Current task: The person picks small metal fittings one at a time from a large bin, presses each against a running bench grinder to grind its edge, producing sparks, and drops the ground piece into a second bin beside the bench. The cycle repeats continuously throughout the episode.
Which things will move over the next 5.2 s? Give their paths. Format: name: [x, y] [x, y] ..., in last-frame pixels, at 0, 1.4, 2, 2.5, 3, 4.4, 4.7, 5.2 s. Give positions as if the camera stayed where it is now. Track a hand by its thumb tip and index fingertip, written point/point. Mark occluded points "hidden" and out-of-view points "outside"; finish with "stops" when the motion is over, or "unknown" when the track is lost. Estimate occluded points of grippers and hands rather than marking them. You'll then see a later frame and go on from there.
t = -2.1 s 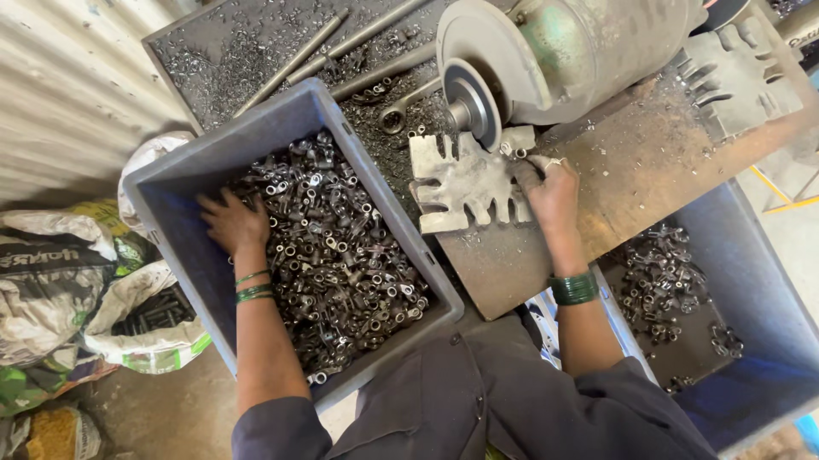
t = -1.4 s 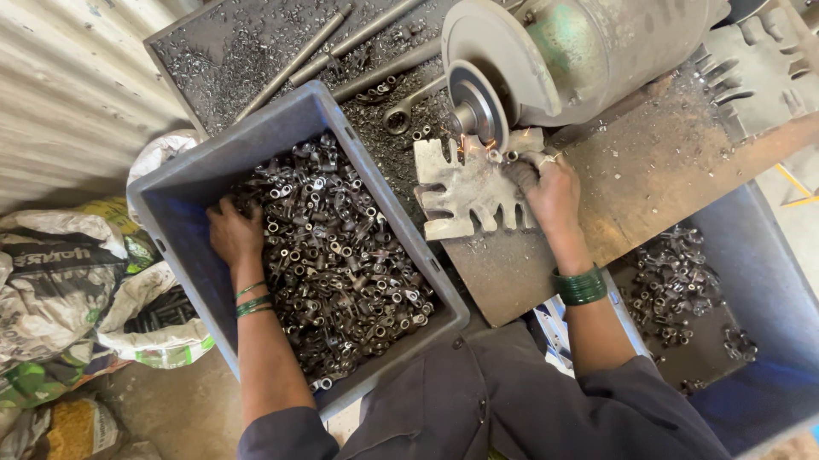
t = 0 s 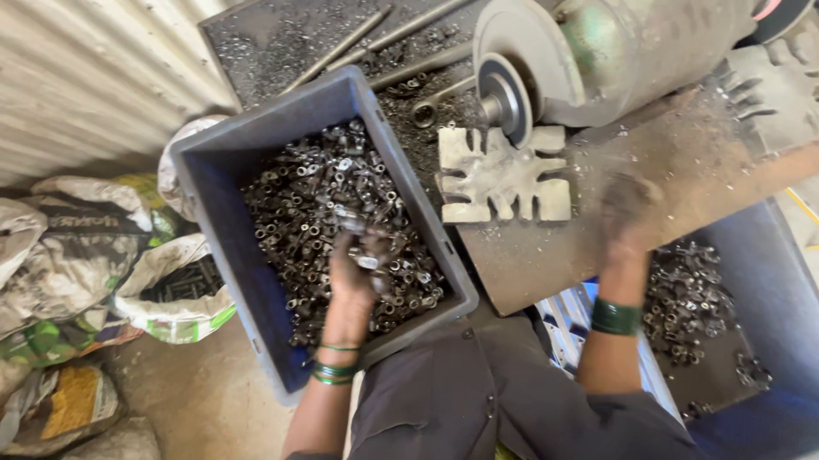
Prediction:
handful of small metal fittings: [365, 252] [406, 264] [394, 257] [395, 257] [401, 259] hidden hidden hidden
small metal fitting: hidden [519, 173] [531, 151] [530, 148] [529, 153] hidden hidden hidden
left hand: [350, 227]/[366, 230] [386, 237]/[396, 234] [382, 246]/[383, 235] [386, 250]/[388, 234] [390, 250]/[389, 236] [423, 275]/[409, 252] outside outside
right hand: [639, 188]/[630, 179] [522, 187]/[527, 173] [537, 160]/[546, 153] [535, 158]/[543, 153] [533, 169]/[545, 160] [535, 238]/[532, 233] [436, 262]/[436, 254] [436, 276]/[431, 267]

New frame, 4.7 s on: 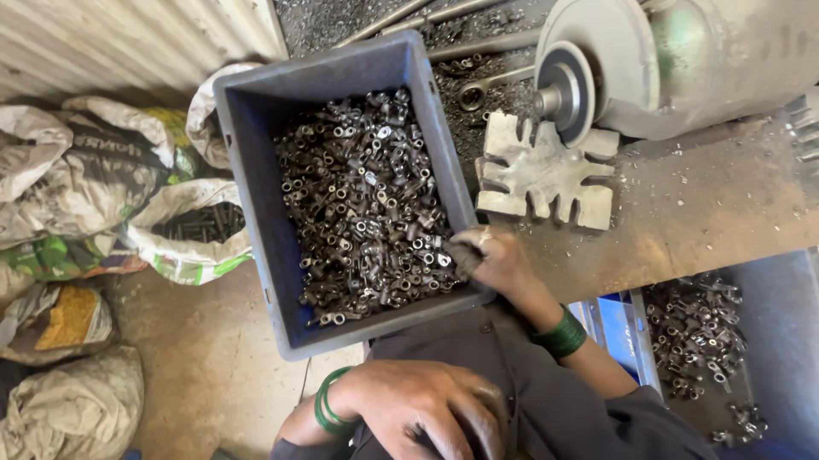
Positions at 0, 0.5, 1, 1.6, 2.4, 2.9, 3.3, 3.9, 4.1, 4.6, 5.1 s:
small metal fitting: hidden hidden hidden hidden [445, 224] [563, 163] [560, 158] [570, 155] [580, 150] [574, 136] [570, 135]
left hand: outside outside [386, 363]/[483, 405] [317, 344]/[431, 382] [358, 418]/[429, 407] [402, 417]/[453, 387] [417, 311]/[447, 242] [418, 285]/[438, 227] [421, 275]/[440, 214] [433, 250]/[449, 191] [421, 283]/[449, 227]
right hand: [454, 248]/[456, 240] [449, 262]/[446, 252] [423, 243]/[420, 225] [376, 269]/[363, 246] [442, 234]/[439, 207] [562, 178]/[573, 177] [568, 174]/[575, 162] [567, 171]/[578, 159] [570, 166]/[584, 158] [581, 150]/[591, 142] [574, 148]/[585, 140]

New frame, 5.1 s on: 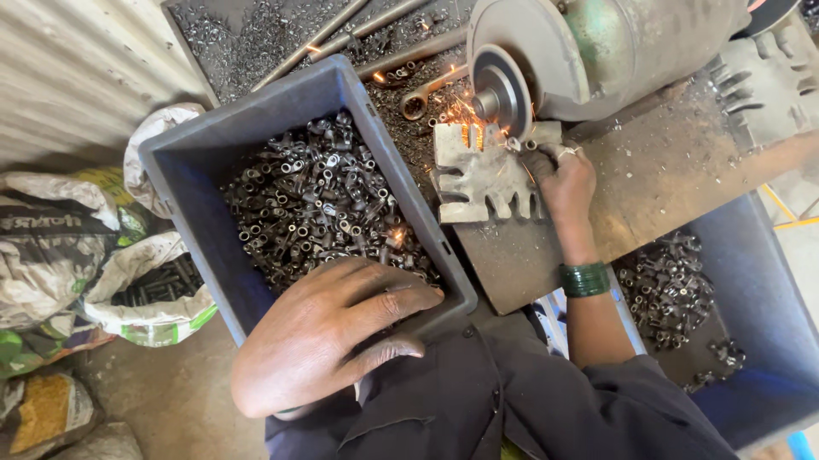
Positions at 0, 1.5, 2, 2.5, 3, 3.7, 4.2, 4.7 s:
left hand: [416, 358]/[432, 296] [362, 300]/[360, 247] [268, 150]/[252, 137] outside outside outside outside [451, 309]/[455, 286]
right hand: [528, 156]/[537, 147] [722, 232]/[721, 224] [419, 297]/[416, 295] [417, 284]/[417, 271] [414, 302]/[411, 289] [404, 266]/[395, 248] [406, 274]/[384, 261] [484, 221]/[481, 206]

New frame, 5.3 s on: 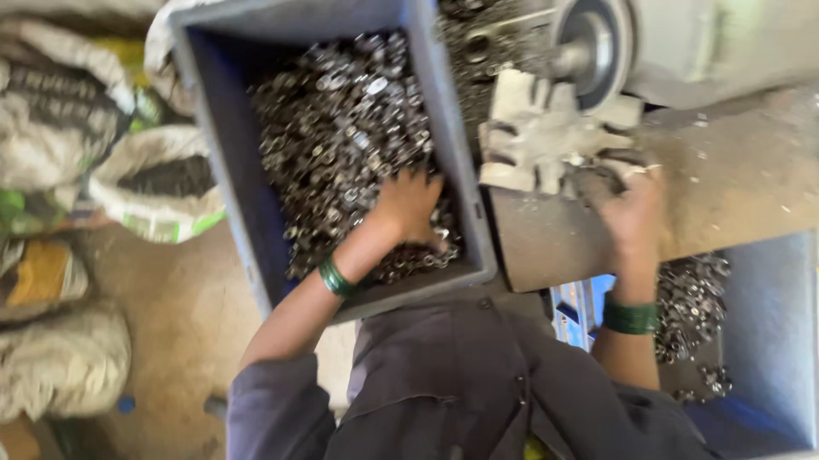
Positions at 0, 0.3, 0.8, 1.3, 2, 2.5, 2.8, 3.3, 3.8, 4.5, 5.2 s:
small metal fitting: [582, 164] [575, 146] [582, 123] [581, 119] [587, 137] [586, 133] [511, 190] [485, 218] [557, 215] hidden hidden
handful of small metal fittings: hidden hidden hidden hidden [397, 168] [432, 212] [434, 214] [437, 219] [441, 224] [434, 189] [407, 195]
small metal fitting: hidden hidden hidden hidden hidden hidden hidden hidden hidden [454, 192] [583, 147]
left hand: [444, 246]/[436, 172] [426, 235]/[429, 193] [421, 224]/[425, 198] [424, 228]/[430, 194] [392, 124]/[402, 149] [445, 180]/[445, 187] [475, 220]/[475, 186] [467, 234]/[488, 220] [465, 222]/[463, 210] [440, 179]/[456, 169] [408, 187]/[411, 153]
right hand: [577, 176]/[599, 160] [577, 166]/[593, 152] [587, 137]/[599, 128] [585, 132]/[603, 124] [585, 151]/[600, 143] [585, 152]/[599, 146] [520, 215]/[535, 209] [493, 236]/[516, 226] [581, 230]/[585, 223] [458, 234]/[470, 184] [584, 163]/[596, 147]

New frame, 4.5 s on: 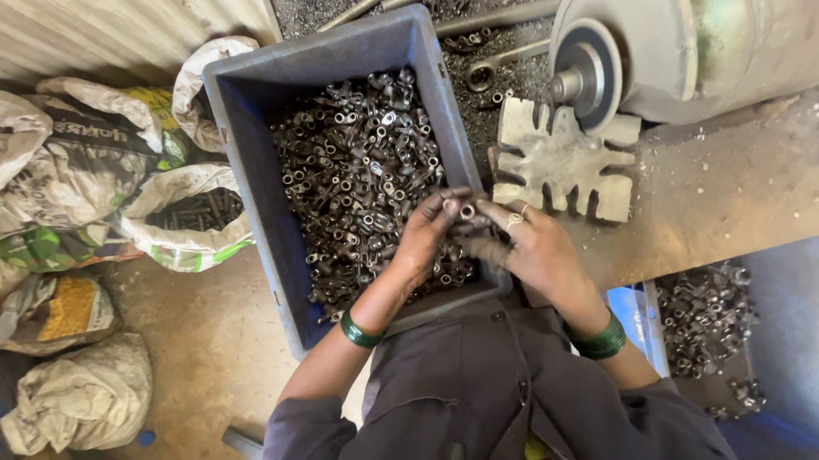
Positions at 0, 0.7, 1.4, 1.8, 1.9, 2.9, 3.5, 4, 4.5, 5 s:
handful of small metal fittings: [450, 212] [425, 219] [429, 217] [430, 214] [430, 214] hidden hidden hidden hidden hidden
small metal fitting: [470, 213] [589, 165] [583, 145] [587, 143] [586, 142] [599, 150] [577, 140] [661, 240] hidden hidden
small metal fitting: hidden hidden hidden hidden hidden [444, 203] [448, 211] [444, 217] [456, 217] [494, 208]
left hand: [455, 202]/[470, 192] [425, 211]/[426, 180] [422, 200]/[429, 182] [417, 198]/[428, 195] [417, 199]/[428, 196] [425, 192]/[433, 183] [428, 200]/[434, 190] [422, 203]/[428, 195] [448, 202]/[454, 208] [490, 197]/[490, 197]
right hand: [476, 252]/[485, 205] [591, 181]/[601, 165] [588, 159]/[601, 153] [590, 156]/[606, 147] [590, 155]/[607, 145] [582, 166]/[602, 172] [585, 153]/[598, 150] [677, 252]/[682, 251] [812, 291]/outside [503, 223]/[501, 198]

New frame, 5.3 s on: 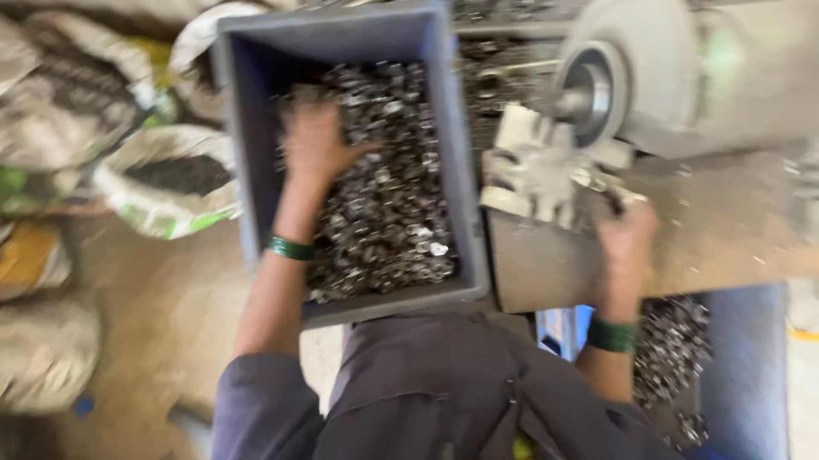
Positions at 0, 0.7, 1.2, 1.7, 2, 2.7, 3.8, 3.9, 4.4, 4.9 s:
small metal fitting: [590, 179] [568, 162] [574, 161] [586, 176] [578, 181] [607, 170] hidden hidden hidden hidden
handful of small metal fittings: hidden hidden hidden [284, 98] [310, 120] [421, 219] [432, 227] [434, 226] [428, 218] [424, 219]
small metal fitting: hidden hidden hidden hidden hidden hidden [438, 235] [438, 235] [586, 189] [568, 176]
left hand: [374, 153]/[333, 102] [322, 133]/[307, 123] [329, 133]/[314, 122] [273, 80]/[283, 88] [276, 80]/[310, 93] [409, 179]/[430, 194] [429, 197]/[428, 192] [431, 203]/[431, 196] [421, 201]/[420, 191] [412, 195]/[421, 189]
right hand: [590, 194]/[598, 177] [567, 175]/[581, 171] [570, 172]/[582, 169] [572, 185]/[587, 191] [565, 192]/[584, 186] [597, 184]/[606, 187] [432, 253]/[436, 222] [431, 252]/[439, 222] [580, 190]/[590, 171] [570, 193]/[584, 181]

